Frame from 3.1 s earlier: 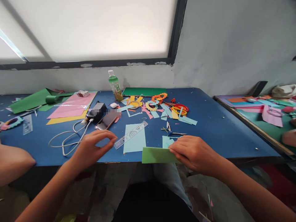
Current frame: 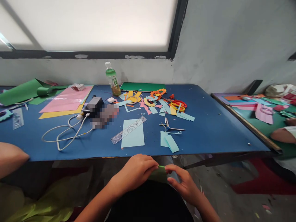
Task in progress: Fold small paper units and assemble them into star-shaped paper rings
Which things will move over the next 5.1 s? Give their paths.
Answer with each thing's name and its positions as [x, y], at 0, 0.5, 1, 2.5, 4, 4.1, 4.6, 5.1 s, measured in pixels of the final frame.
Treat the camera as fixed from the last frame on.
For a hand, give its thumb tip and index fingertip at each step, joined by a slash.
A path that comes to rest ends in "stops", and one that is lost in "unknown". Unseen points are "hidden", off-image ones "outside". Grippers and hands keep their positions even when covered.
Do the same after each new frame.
light green folded paper: [159, 174] [162, 177] [167, 170] [146, 148] [158, 136] stops
clear plastic ruler: [129, 129] [129, 129] [129, 129] [129, 129] [129, 129] [129, 129] [130, 125] [147, 115]
blue and silver drawing compass: [170, 127] [170, 127] [170, 127] [170, 127] [193, 109] [186, 107] [166, 116] [180, 107]
left hand: [155, 166]/[157, 169] [161, 173]/[163, 176] [139, 165]/[141, 158] [126, 141]/[128, 135] [147, 144]/[153, 131] [158, 147]/[157, 131] [128, 130]/[131, 126] [134, 121]/[139, 118]
right hand: [169, 177]/[164, 171] [168, 176]/[163, 176] [187, 176]/[181, 174] [153, 141]/[149, 142] [180, 108]/[182, 109] [174, 106]/[172, 107] [157, 114]/[155, 117] [173, 103]/[170, 105]

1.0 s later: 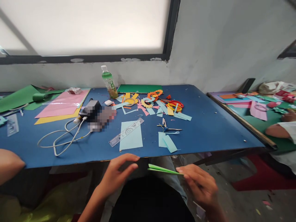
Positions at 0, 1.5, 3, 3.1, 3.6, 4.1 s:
light green folded paper: [166, 170] [144, 149] [156, 137] stops
clear plastic ruler: [126, 131] [126, 131] [126, 131] [126, 131] [128, 127] [144, 116]
blue and silver drawing compass: [167, 128] [167, 128] [189, 109] [182, 107] [163, 116] [176, 108]
left hand: [137, 167]/[140, 160] [124, 144]/[126, 137] [145, 145]/[151, 132] [156, 148]/[155, 132] [126, 132]/[129, 128] [131, 123]/[136, 120]
right hand: [185, 176]/[178, 174] [150, 142]/[147, 143] [176, 108]/[178, 110] [170, 106]/[169, 107] [154, 115]/[153, 118] [169, 104]/[167, 106]

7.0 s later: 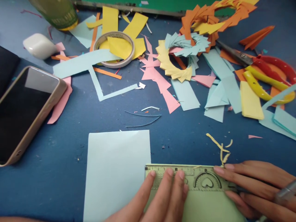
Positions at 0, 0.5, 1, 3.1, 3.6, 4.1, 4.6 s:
blue and silver drawing compass: hidden hidden hidden hidden outside [286, 134] [287, 135]

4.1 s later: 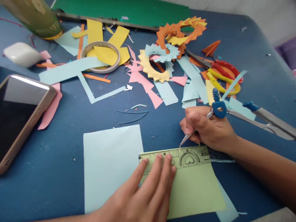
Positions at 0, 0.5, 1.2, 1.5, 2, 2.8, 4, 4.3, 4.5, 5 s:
clear plastic ruler: [185, 158] [186, 157] [186, 157] [185, 158] [184, 160] [153, 164] [179, 162] [184, 160] [184, 159] [187, 158]
blue and silver drawing compass: [221, 110] [220, 110] [215, 102] [212, 115] [213, 129] [186, 148] [212, 151] [229, 150] [237, 150] [273, 130]
left hand: [165, 197]/[176, 173] [164, 197]/[177, 172] [165, 194]/[175, 172] [163, 199]/[176, 174] [162, 199]/[176, 175] [160, 199]/[174, 177] [164, 200]/[175, 173] [165, 200]/[175, 172] [165, 201]/[175, 171] [167, 203]/[178, 174]
right hand: [188, 113]/[190, 134] [188, 113]/[192, 134] [186, 108]/[190, 131] [177, 122]/[190, 143] [171, 136]/[180, 149] [135, 159]/[156, 164] [160, 152]/[177, 161] [173, 148]/[191, 158] [180, 147]/[197, 158] [220, 137]/[211, 145]

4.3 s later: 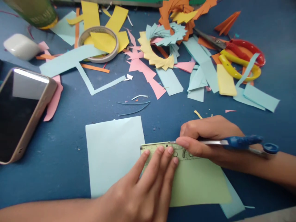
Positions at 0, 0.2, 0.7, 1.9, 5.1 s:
light green folded paper: [185, 175] [185, 175] [185, 175] [182, 178] [152, 146]
clear plastic ruler: [187, 152] [187, 151] [190, 150] [196, 173] [166, 156]
blue and silver drawing compass: [240, 142] [249, 143] outside [261, 184] [199, 160]
left hand: [166, 189]/[177, 163] [166, 190]/[177, 163] [168, 192]/[180, 165] [166, 165]/[160, 161] [159, 200]/[164, 170]
right hand: [175, 140]/[194, 151] [183, 139]/[202, 150] [230, 127]/[218, 137] [210, 177]/[204, 165] [149, 153]/[152, 164]

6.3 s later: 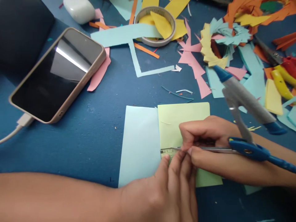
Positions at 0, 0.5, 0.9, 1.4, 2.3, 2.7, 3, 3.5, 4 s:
light green folded paper: [185, 141] [185, 141] [185, 141] [185, 141] [185, 141] [185, 141] [185, 141] [186, 145] [188, 151]
clear plastic ruler: [178, 154] [201, 155] [203, 154] [204, 153] [204, 152] [204, 154] [204, 156] [216, 159] [216, 159]
blue and silver drawing compass: [247, 147] [276, 143] [288, 137] [293, 132] outside hidden hidden outside outside
left hand: [184, 197]/[194, 175] [188, 195]/[200, 169] [190, 190]/[198, 166] [188, 190]/[195, 168] [187, 192]/[196, 168] [186, 200]/[199, 172] [191, 206]/[203, 178] [182, 134]/[180, 108] [204, 144]/[170, 139]
right hand: [192, 151]/[198, 157] [204, 147]/[221, 152] [213, 142]/[229, 148] [216, 139]/[234, 147] [219, 136]/[239, 143] [225, 125]/[215, 142] [233, 139]/[224, 154] outside [245, 175]/[242, 147]

